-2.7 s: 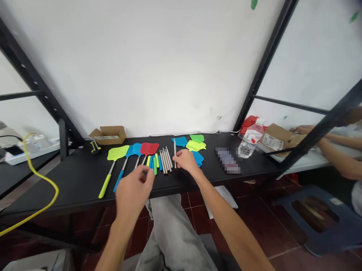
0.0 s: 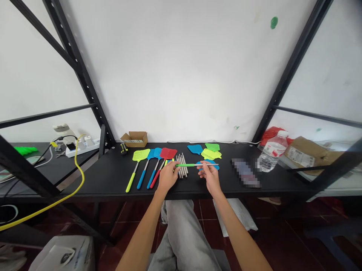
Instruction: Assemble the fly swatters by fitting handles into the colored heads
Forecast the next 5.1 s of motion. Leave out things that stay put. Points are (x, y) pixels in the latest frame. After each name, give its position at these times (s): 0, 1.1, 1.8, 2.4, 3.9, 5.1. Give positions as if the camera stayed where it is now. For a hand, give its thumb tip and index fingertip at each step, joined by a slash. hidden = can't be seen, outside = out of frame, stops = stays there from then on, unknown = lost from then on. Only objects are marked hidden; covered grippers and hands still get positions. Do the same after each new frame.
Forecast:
metal rod: (206, 165) (196, 169) (187, 158) (188, 158) (194, 166) (196, 166)
green handle grip: (185, 166) (178, 172) (172, 167) (173, 167) (177, 170) (177, 170)
green swatter head: (212, 147) (212, 147) (212, 147) (209, 144) (218, 161) (219, 161)
left hand: (179, 167)/(181, 165) (186, 170)/(185, 176) (179, 164)/(178, 171) (180, 164)/(179, 171) (186, 169)/(184, 174) (186, 170)/(184, 175)
right hand: (204, 163)/(200, 163) (194, 168)/(190, 168) (205, 147)/(214, 141) (207, 146)/(217, 141) (222, 160)/(221, 159) (220, 161)/(222, 157)

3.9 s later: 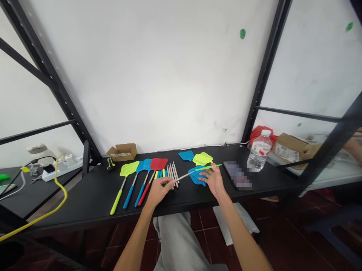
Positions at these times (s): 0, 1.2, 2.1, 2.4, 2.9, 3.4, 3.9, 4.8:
metal rod: (184, 175) (186, 176) (185, 178) (185, 178) (185, 177) (185, 178) (184, 178) (125, 179)
green handle grip: (166, 182) (166, 183) (165, 184) (165, 184) (166, 185) (165, 185) (166, 186) (119, 194)
green swatter head: (208, 167) (209, 167) (207, 168) (207, 168) (206, 168) (204, 168) (204, 168) (134, 164)
left hand: (176, 181)/(174, 186) (176, 182)/(175, 187) (175, 182)/(174, 188) (175, 182)/(174, 188) (175, 182)/(174, 188) (175, 182)/(175, 189) (176, 183)/(177, 185) (120, 191)/(123, 182)
right hand: (212, 166)/(211, 165) (210, 167)/(212, 163) (207, 169)/(211, 160) (207, 170)/(210, 160) (205, 169)/(208, 164) (202, 171)/(205, 164) (201, 171)/(205, 165) (206, 169)/(204, 162)

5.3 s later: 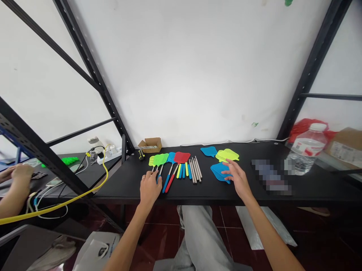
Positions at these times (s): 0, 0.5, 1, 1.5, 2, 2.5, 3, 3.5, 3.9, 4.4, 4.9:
yellow handle grip: (179, 171) (179, 171) (179, 171) (178, 171) (187, 163) (190, 172) (192, 169) (193, 171) (194, 172) stops
metal rod: (199, 167) (199, 167) (199, 167) (199, 167) (199, 167) (199, 167) (199, 165) (217, 158) (222, 166) (219, 166) (218, 167)
left hand: (160, 176)/(159, 171) (172, 179)/(170, 177) (177, 176)/(174, 175) (176, 176)/(173, 180) (183, 169)/(183, 165) (184, 174)/(186, 170) (186, 176)/(189, 176) (187, 177)/(189, 177) (187, 177)/(190, 178) stops
right hand: (231, 165)/(226, 160) (229, 166)/(224, 163) (228, 166)/(223, 164) (228, 166)/(223, 164) (227, 167)/(222, 165) (205, 172)/(204, 171) (202, 173)/(205, 177) (214, 164)/(212, 167) (209, 167)/(209, 168) (207, 169)/(206, 170) (202, 173)/(201, 173)

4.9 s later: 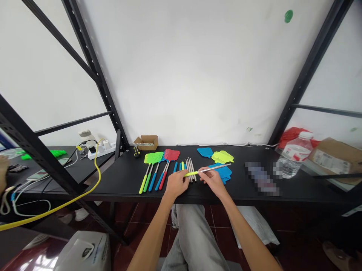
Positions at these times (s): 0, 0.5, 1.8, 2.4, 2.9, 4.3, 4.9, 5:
metal rod: (215, 167) (209, 167) (208, 168) (207, 166) (208, 168) (201, 159) stops
right hand: (200, 172)/(198, 172) (209, 166)/(205, 164) (209, 166)/(206, 169) (209, 166)/(207, 166) (209, 166)/(209, 172) (217, 159)/(226, 147) (223, 151)/(225, 149) (226, 155)/(225, 155)

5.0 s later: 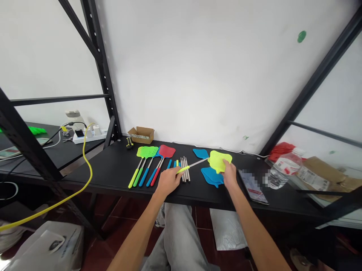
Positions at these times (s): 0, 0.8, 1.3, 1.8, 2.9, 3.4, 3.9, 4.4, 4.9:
yellow handle grip: (183, 169) (187, 173) (188, 174) (188, 174) (186, 177) (186, 178) (187, 178) (186, 168) (166, 166)
metal rod: (199, 162) (203, 169) (204, 170) (204, 171) (201, 172) (201, 173) (199, 173) (191, 159) (165, 156)
yellow swatter head: (220, 160) (228, 169) (228, 169) (229, 168) (225, 167) (225, 167) (224, 168) (209, 149) (173, 142)
left hand: (183, 172)/(181, 174) (185, 175)/(184, 176) (185, 176)/(184, 177) (185, 176)/(185, 177) (188, 179)/(182, 182) (188, 179)/(182, 182) (188, 179)/(182, 181) (181, 170)/(181, 164) (159, 170)/(161, 160)
right hand: (223, 159)/(221, 160) (227, 171)/(228, 170) (228, 171)/(229, 169) (228, 170)/(229, 168) (225, 170)/(222, 167) (223, 173)/(221, 169) (221, 173)/(218, 172) (220, 172)/(214, 170) (221, 171)/(214, 170)

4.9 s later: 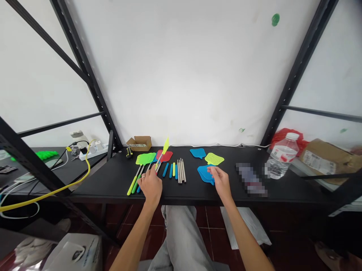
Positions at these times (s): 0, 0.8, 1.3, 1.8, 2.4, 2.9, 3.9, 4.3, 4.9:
yellow handle grip: (156, 170) hidden hidden (153, 183) stops
metal rod: (159, 160) (162, 167) stops
yellow swatter head: (166, 146) (168, 156) stops
blue handle grip: (166, 169) (166, 169) (166, 169) (172, 169) (177, 170) (178, 169) (184, 174) stops
metal rod: (184, 170) (184, 170) (184, 170) (184, 170) (184, 170) (187, 167) (200, 165) stops
left hand: (154, 175)/(155, 165) (161, 179)/(161, 176) (166, 174)/(164, 175) (172, 173)/(170, 177) (175, 173)/(174, 177) (174, 173)/(173, 175) (176, 177)/(178, 175) stops
right hand: (212, 168)/(207, 168) (212, 168)/(207, 171) (210, 172)/(210, 168) (207, 174)/(210, 167) (194, 174)/(193, 174) (194, 173)/(194, 173) (199, 167)/(202, 167) stops

